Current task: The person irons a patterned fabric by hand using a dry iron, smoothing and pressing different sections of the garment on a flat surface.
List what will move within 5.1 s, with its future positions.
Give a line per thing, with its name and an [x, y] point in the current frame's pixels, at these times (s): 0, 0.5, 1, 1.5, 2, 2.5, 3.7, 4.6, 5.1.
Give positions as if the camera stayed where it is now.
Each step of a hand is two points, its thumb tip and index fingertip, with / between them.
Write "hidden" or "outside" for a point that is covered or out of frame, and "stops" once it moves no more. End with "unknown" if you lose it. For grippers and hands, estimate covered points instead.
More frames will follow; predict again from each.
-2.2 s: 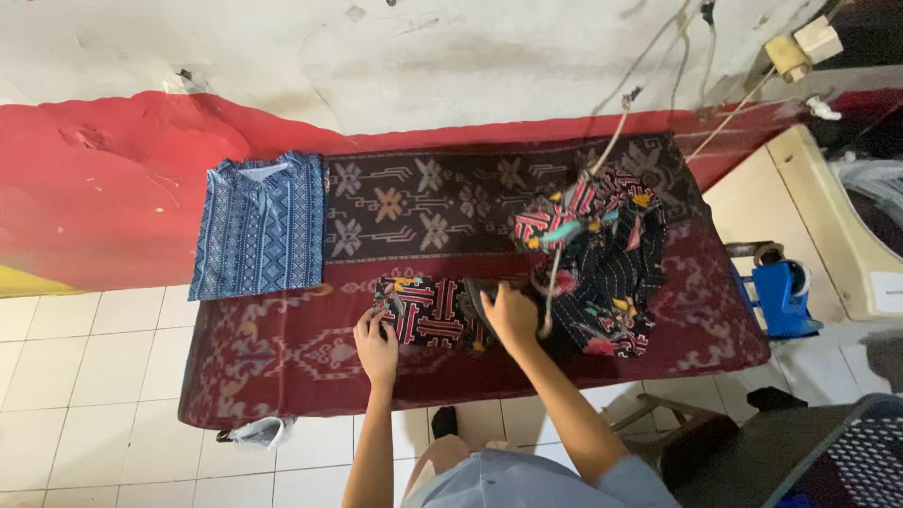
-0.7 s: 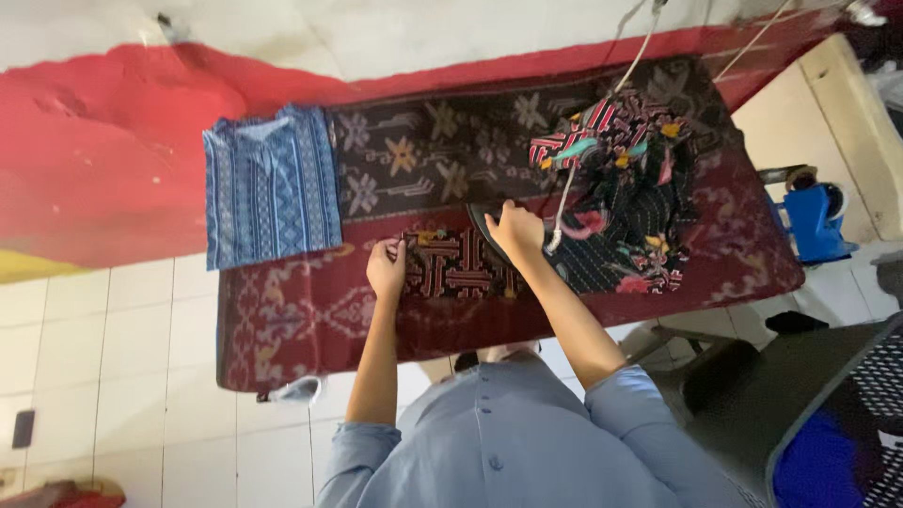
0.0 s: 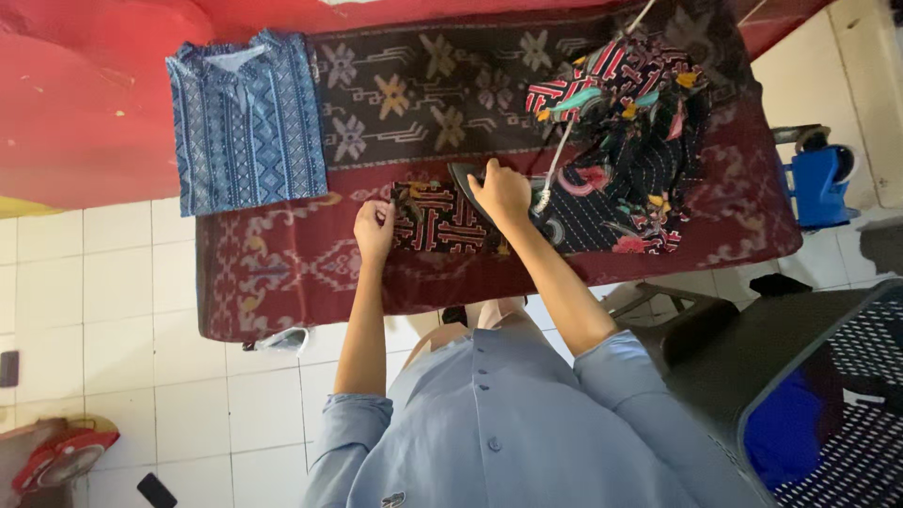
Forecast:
black corded iron: [491, 192] [467, 224] [445, 233] [419, 198] [420, 202] [466, 236] [568, 206] [493, 58] [504, 76]
black and red batik garment: [600, 169] [598, 175] [597, 170] [597, 170] [597, 170] [597, 170] [638, 148] [634, 134] [639, 149]
left hand: [394, 195]/[387, 201] [375, 220]/[371, 212] [349, 239]/[334, 226] [342, 243]/[333, 227] [339, 252]/[333, 231] [341, 248]/[337, 230] [409, 208]/[398, 197] [407, 172]/[385, 173] [409, 172]/[387, 172]
right hand: [465, 177]/[493, 177] [438, 218]/[461, 199] [417, 234]/[438, 216] [387, 198]/[412, 183] [385, 209]/[405, 189] [439, 244]/[457, 224] [552, 190]/[579, 192] [494, 68]/[499, 70] [492, 88]/[504, 79]

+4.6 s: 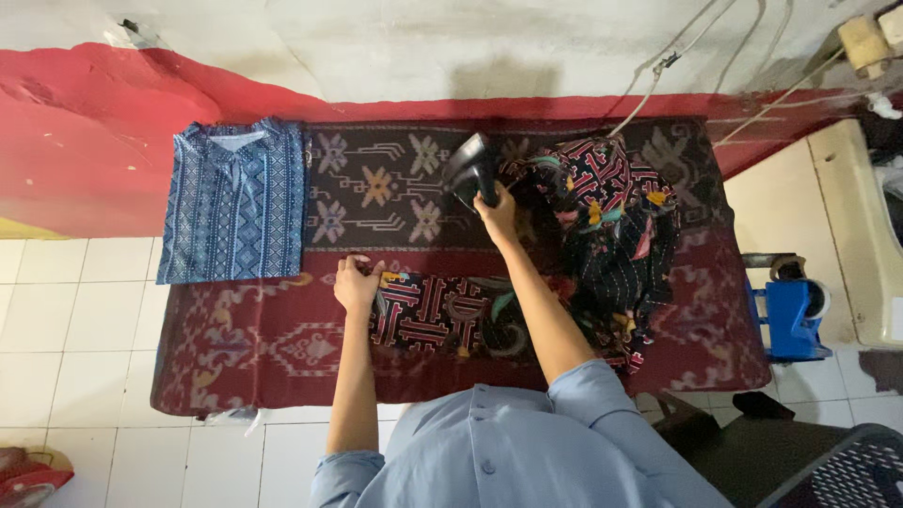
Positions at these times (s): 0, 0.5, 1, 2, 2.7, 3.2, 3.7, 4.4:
black and red batik garment: [600, 254] [605, 268] [596, 254] [599, 254] [546, 261] [518, 294] [503, 283] [458, 293]
left hand: [386, 257]/[365, 257] [388, 257]/[368, 255] [456, 265]/[427, 243] [571, 300]/[579, 282] [449, 292]/[458, 278] [444, 267]/[438, 283] [452, 282]/[462, 281] [389, 279]/[374, 260]
right hand: [471, 181]/[476, 182] [470, 196]/[482, 189] [624, 263]/[651, 250] [643, 271]/[698, 228] [641, 284]/[648, 268] [581, 294]/[583, 286] [486, 326]/[475, 314] [463, 329]/[455, 322]

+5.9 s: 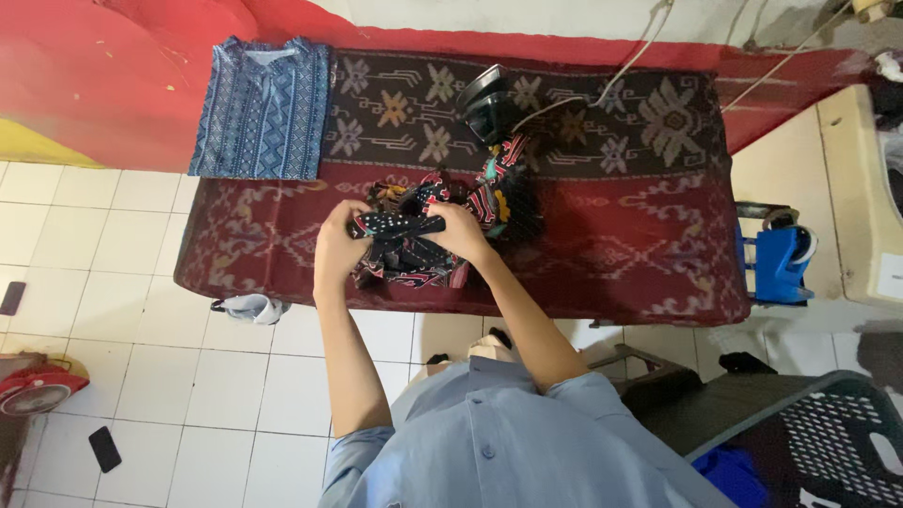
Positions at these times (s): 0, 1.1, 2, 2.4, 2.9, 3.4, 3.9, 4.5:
black and red batik garment: [430, 226] [485, 193] [655, 226] [655, 278] [626, 250] [629, 228] [616, 208] [611, 232]
left hand: [366, 237]/[365, 212] [360, 201]/[364, 181] [625, 265]/[640, 258] [566, 228]/[559, 214] [456, 199]/[462, 183] [433, 192]/[427, 187] [384, 186]/[383, 187] [411, 196]/[386, 186]
right hand: [421, 236]/[427, 217] [615, 175]/[631, 158] [650, 230]/[678, 205] [689, 231]/[704, 224] [732, 228]/[742, 212] [750, 167]/[760, 154] [722, 131]/[729, 113] [547, 170]/[568, 151]

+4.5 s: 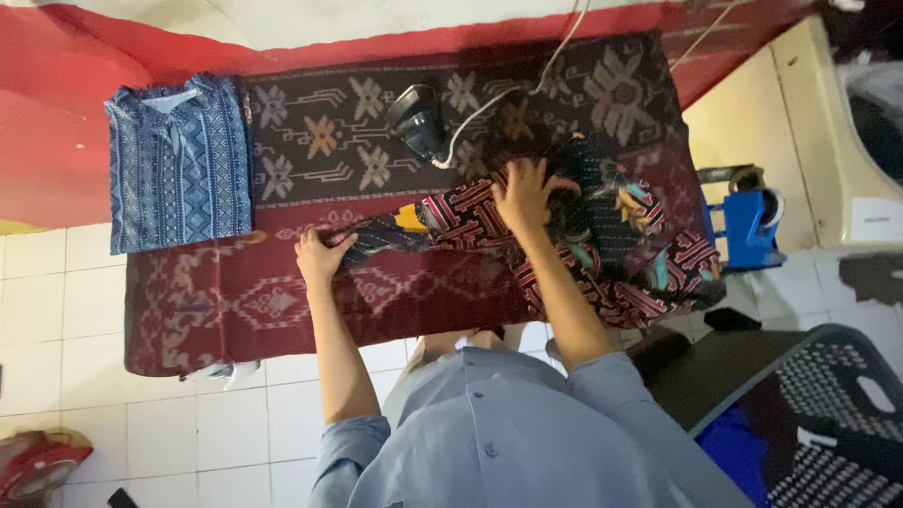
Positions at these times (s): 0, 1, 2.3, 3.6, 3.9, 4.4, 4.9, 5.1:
black corded iron: [419, 123] [419, 123] [419, 123] [419, 123] [419, 123] [419, 123] [422, 88] [417, 101]
black and red batik garment: [571, 233] [524, 225] [521, 239] [523, 226] [526, 226] [641, 219] [550, 213] [519, 221]
left hand: [355, 231]/[326, 224] [307, 221]/[301, 226] [296, 235]/[288, 242] [306, 200]/[297, 207] [308, 201]/[296, 210] [169, 216]/[155, 233] [228, 209]/[221, 219] [290, 210]/[283, 219]
right hand: [493, 177]/[513, 152] [522, 146]/[520, 145] [434, 200]/[454, 167] [515, 164]/[521, 145] [435, 186]/[467, 143] [519, 141]/[581, 74] [377, 63]/[393, 45] [370, 100]/[385, 97]

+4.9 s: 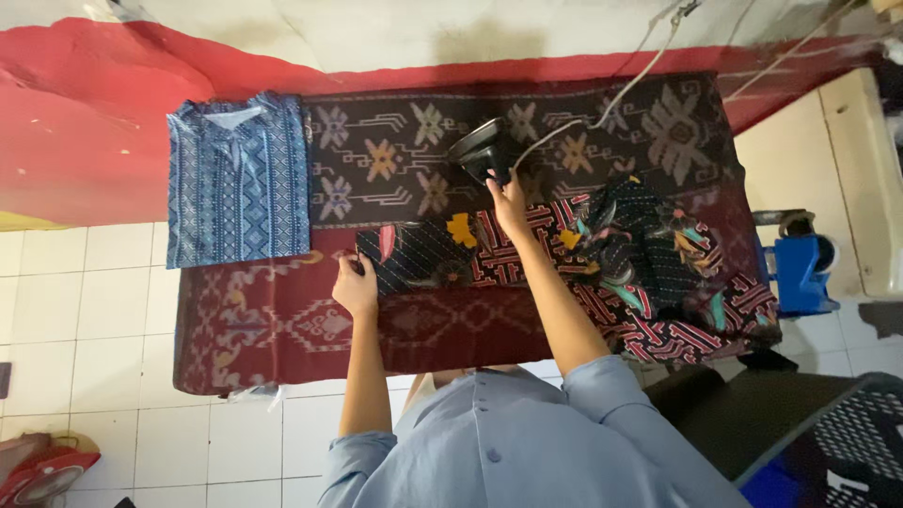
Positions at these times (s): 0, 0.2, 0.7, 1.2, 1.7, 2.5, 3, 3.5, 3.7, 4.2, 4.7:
black corded iron: [484, 152] [476, 156] [494, 255] [519, 233] [530, 223] [540, 219] [515, 265] [545, 211] [527, 243] [534, 226] [500, 264]
black and red batik garment: [586, 261] [558, 261] [563, 266] [572, 274] [576, 265] [587, 264] [574, 268] [585, 261] [581, 266] [576, 264] [573, 267]
left hand: [358, 245]/[351, 252] [386, 243]/[379, 249] [383, 250]/[379, 256] [385, 252]/[379, 259] stops
right hand: [481, 161]/[488, 146] [462, 174]/[469, 171] [472, 258]/[487, 259] [502, 233]/[513, 245] [512, 222]/[522, 230] [520, 223]/[529, 228] [500, 271]/[507, 273] [522, 214]/[531, 217] [509, 245]/[518, 253] [514, 224]/[522, 230] [475, 257]/[490, 267]

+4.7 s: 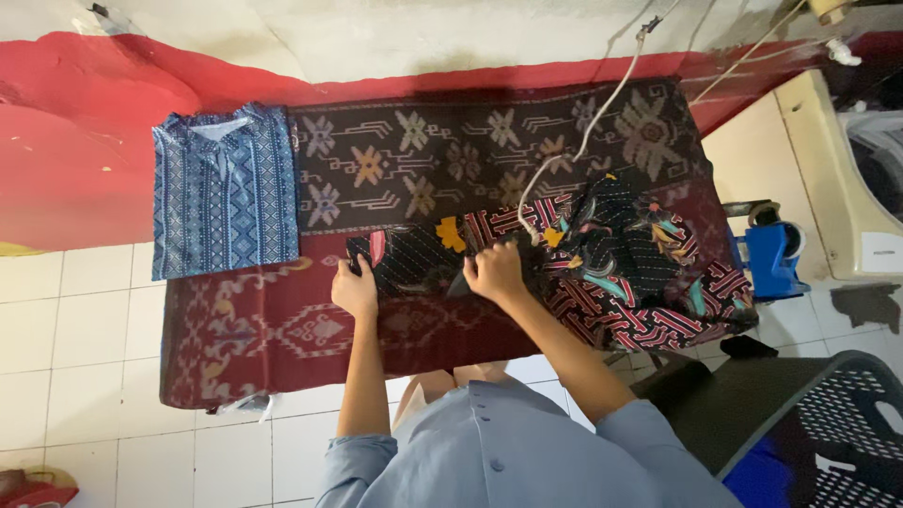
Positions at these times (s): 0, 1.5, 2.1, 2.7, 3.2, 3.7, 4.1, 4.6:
black corded iron: [491, 267] [492, 241] [491, 215] [482, 261] [491, 225] [473, 218] [458, 244] [449, 235]
right hand: [466, 254]/[485, 266] [464, 236]/[495, 244] [461, 207]/[487, 204] [455, 273]/[473, 258] [463, 229]/[486, 222] [443, 218]/[471, 211] [426, 248]/[440, 224] [422, 244]/[442, 229]

